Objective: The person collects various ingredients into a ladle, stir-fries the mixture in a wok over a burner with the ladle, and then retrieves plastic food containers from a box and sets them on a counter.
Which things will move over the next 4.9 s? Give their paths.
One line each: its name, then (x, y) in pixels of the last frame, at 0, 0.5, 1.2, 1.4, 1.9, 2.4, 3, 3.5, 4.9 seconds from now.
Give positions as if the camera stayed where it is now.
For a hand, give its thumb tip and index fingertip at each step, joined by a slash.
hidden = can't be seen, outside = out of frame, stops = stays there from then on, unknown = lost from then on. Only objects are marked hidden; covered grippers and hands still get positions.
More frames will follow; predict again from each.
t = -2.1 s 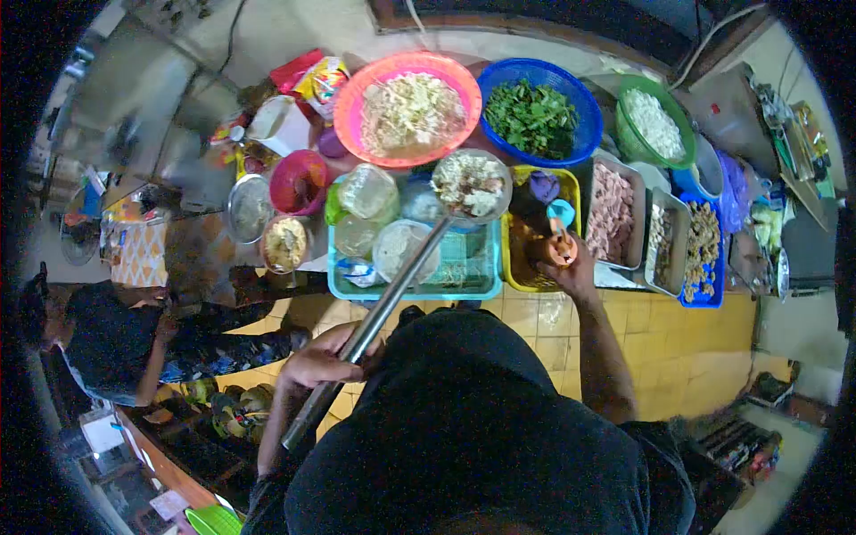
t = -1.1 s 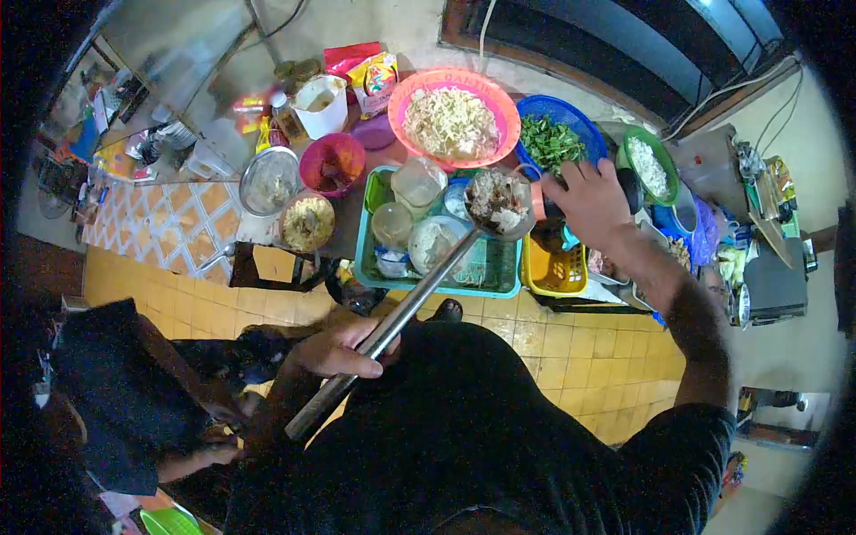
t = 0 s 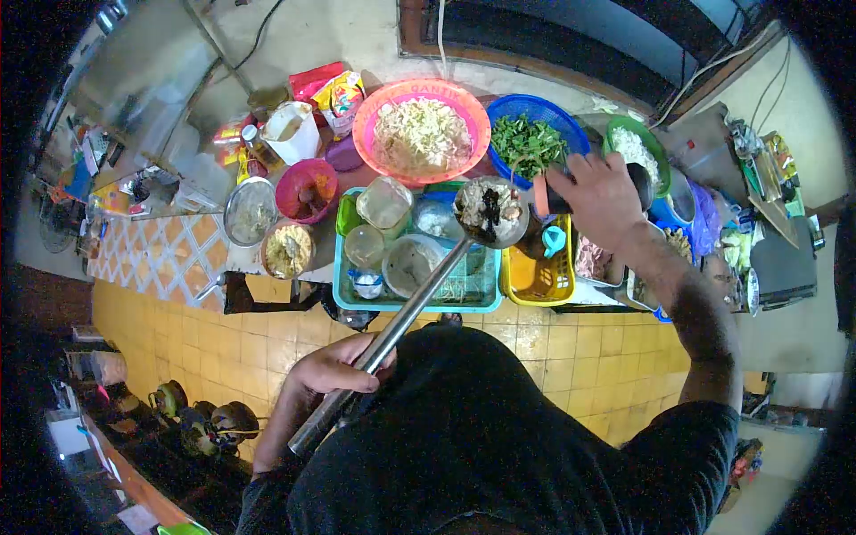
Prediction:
long steel ladle: (423, 296) (437, 290) (191, 348) (154, 378) (103, 352) (80, 311) (76, 280) (78, 273) (77, 269)
dark sauce squeeze bottle with orange cap: (586, 191) (570, 212) hidden hidden hidden hidden hidden hidden hidden
left hand: (379, 385)/(384, 364) (392, 380)/(397, 362) (193, 420)/(207, 400) (164, 434)/(170, 416) (109, 403)/(115, 393) (78, 355)/(83, 347) (67, 312)/(74, 310) (67, 309)/(76, 302) (67, 304)/(75, 298)
right hand: (577, 193)/(557, 167) (564, 221)/(585, 182) (403, 225)/(412, 205) (227, 310)/(225, 288) (114, 341)/(112, 341) (119, 293)/(118, 278) (86, 231)/(86, 221) (90, 174)/(84, 167) (94, 172)/(88, 164)

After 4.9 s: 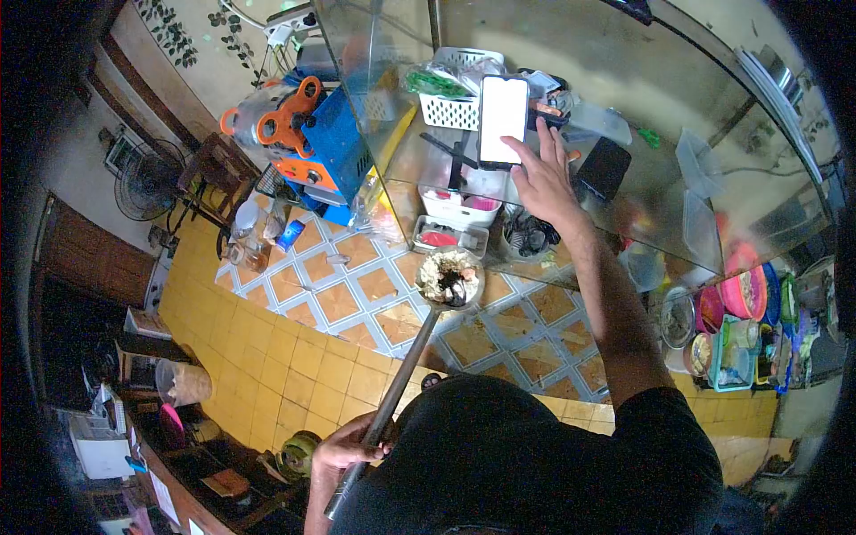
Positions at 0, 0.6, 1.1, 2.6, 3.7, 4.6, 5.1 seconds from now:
long steel ladle: (409, 364) (409, 367) (411, 368) (644, 407) (701, 369) (712, 361) (715, 363)
metal chili paste spoon: hidden hidden hidden (697, 315) (697, 315) (688, 323) (687, 336)
left hand: (383, 454)/(395, 429) (383, 454)/(393, 432) (379, 456)/(394, 429) (625, 476)/(618, 463) (711, 426)/(700, 416) (717, 411)/(706, 401) (719, 407)/(708, 400)
right hand: (521, 166)/(507, 135) (523, 165)/(509, 137) (522, 163)/(511, 126) (678, 414)/(680, 406) (728, 325)/(728, 321) (722, 331)/(720, 332) (726, 347)/(726, 343)

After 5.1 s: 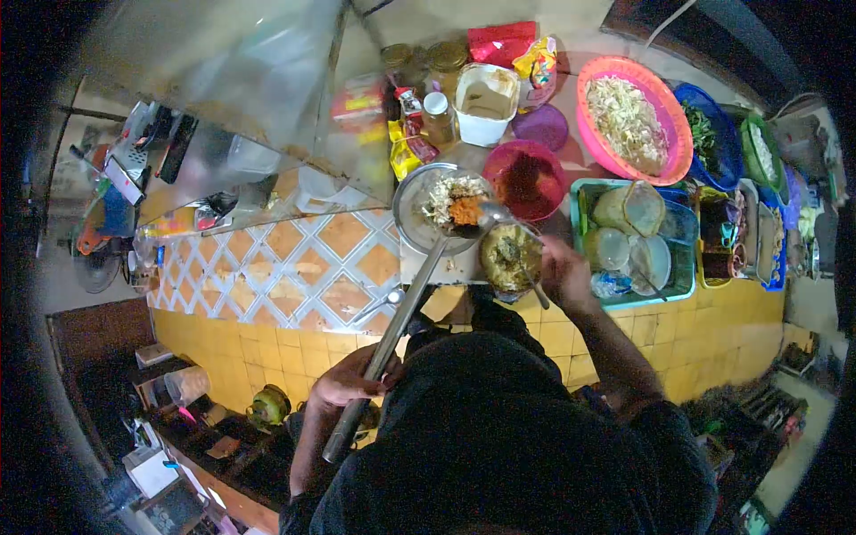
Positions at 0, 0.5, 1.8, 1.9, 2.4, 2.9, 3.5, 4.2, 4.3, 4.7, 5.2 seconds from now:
long steel ladle: (411, 302) (403, 306) (600, 320) (664, 307) (792, 290) (810, 247) (813, 284) (777, 444) (768, 464) (759, 486) (750, 495)
metal chili paste spoon: (515, 225) (530, 205) hidden hidden hidden hidden hidden hidden hidden hidden hidden
handful of cooked meat pieces: hidden hidden hidden hidden hidden hidden (787, 259) (789, 339) (777, 399) (696, 529) outside
left hand: (381, 393)/(390, 369) (383, 407)/(384, 383) (523, 453)/(524, 415) (599, 432)/(603, 394) (787, 332)/(782, 318) (814, 281)/(809, 270) (822, 329)/(819, 319) (785, 443)/(779, 438) (779, 457)/(774, 456) (779, 462)/(774, 466) (768, 481)/(763, 484)
right hand: (546, 248)/(546, 240) (549, 212)/(548, 208) (619, 353)/(618, 344) (658, 349)/(655, 345) (765, 343)/(764, 343) (784, 284)/(781, 283) (787, 256)/(786, 254) (793, 340)/(784, 341) (781, 400)/(771, 408) (698, 529)/(694, 530) outside

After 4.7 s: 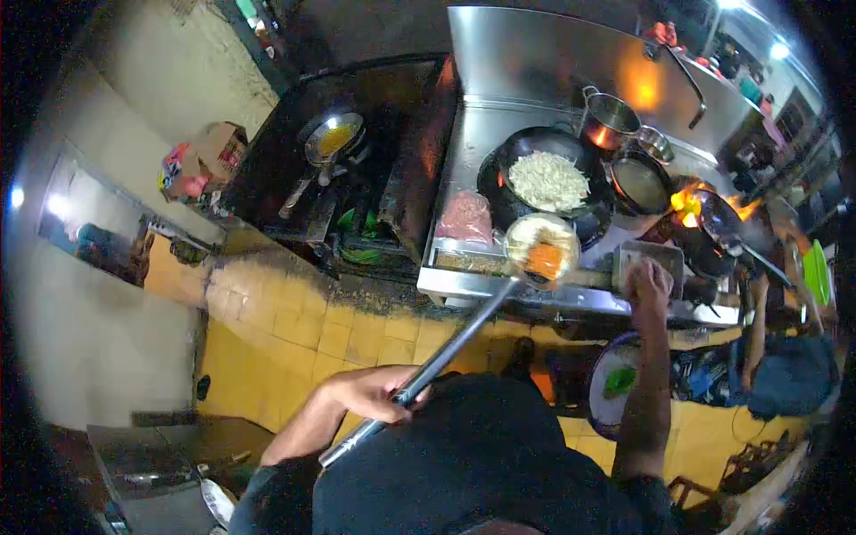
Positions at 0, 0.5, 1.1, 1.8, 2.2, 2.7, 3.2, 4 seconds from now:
long steel ladle: (468, 330) (475, 279) (485, 256) (438, 238) (548, 371) outside outside outside
handful of cooked meat pieces: (650, 273) (576, 157) (563, 154) hidden hidden hidden hidden hidden
left hand: (408, 417)/(419, 400) (478, 389)/(477, 357) (497, 346)/(492, 328) (360, 306)/(370, 290) (421, 354)/(448, 350) outside outside outside
right hand: (642, 267)/(641, 260) (569, 150)/(566, 151) (558, 148)/(556, 151) (609, 246)/(610, 240) outside outside outside outside

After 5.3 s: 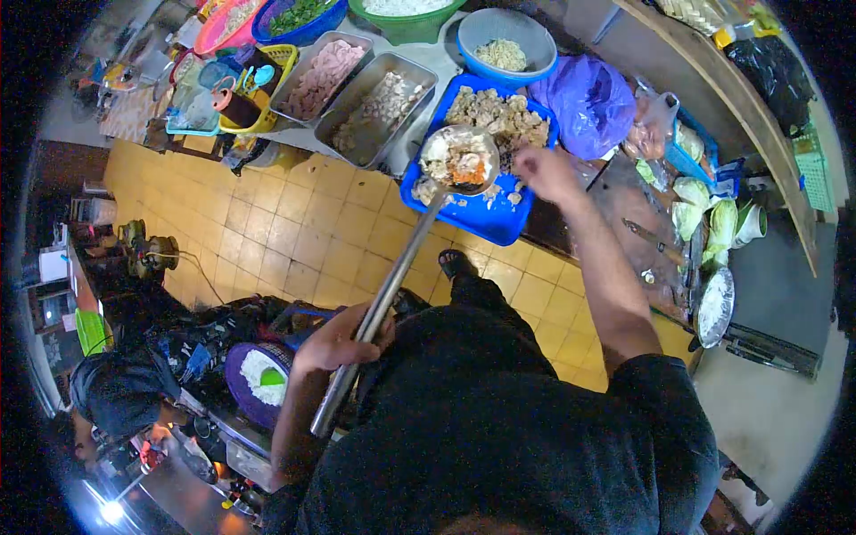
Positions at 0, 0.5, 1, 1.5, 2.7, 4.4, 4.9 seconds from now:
long steel ladle: (403, 265) (375, 292) (324, 454) (322, 532) (306, 506) outside (289, 526)
handful of cooked meat pieces: (461, 150) (390, 172) (246, 421) outside hidden hidden hidden
left hand: (379, 353)/(382, 332) (374, 383)/(377, 361) (355, 510)/(354, 489) (325, 531)/(325, 527) (334, 513)/(342, 509) (325, 526)/(325, 523) (322, 533)/(324, 532)
right hand: (519, 167)/(520, 163) (477, 170)/(474, 156) (312, 287)/(311, 281) (333, 531)/(336, 526) (266, 482)/(261, 477) (268, 526)/(270, 532) (266, 515)/(271, 521)

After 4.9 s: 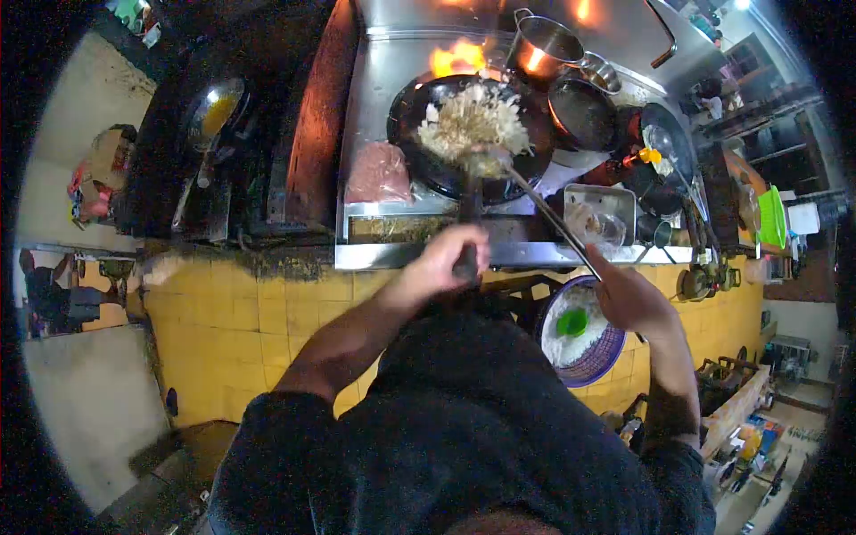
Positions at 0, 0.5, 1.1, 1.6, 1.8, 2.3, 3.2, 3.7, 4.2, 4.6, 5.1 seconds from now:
long steel ladle: (551, 217) (563, 163) (550, 170) (534, 188) (544, 212) (555, 159) (506, 125) (574, 184) (552, 213) (566, 170) (553, 70)
black wok with long handle: (471, 134) (468, 122) (472, 121) (475, 130) (473, 133) (471, 122) (476, 115) (473, 135) (474, 130) (470, 119) (471, 118)
left hand: (482, 240)/(479, 246) (484, 219)/(480, 222) (481, 214)/(477, 215) (486, 239)/(483, 241) (479, 256)/(476, 261) (480, 218)/(482, 224) (485, 218)/(485, 217) (477, 260)/(474, 262) (485, 213)/(475, 218) (477, 228)/(477, 226) (473, 216)/(475, 212)
right hand: (600, 284)/(590, 244) (588, 209)/(583, 196) (590, 207)/(576, 187) (581, 255)/(571, 221) (599, 277)/(586, 234) (607, 235)/(597, 199) (552, 187)/(536, 160) (630, 251)/(616, 212) (598, 276)/(585, 238) (613, 226)/(603, 211) (574, 21)/(577, 22)

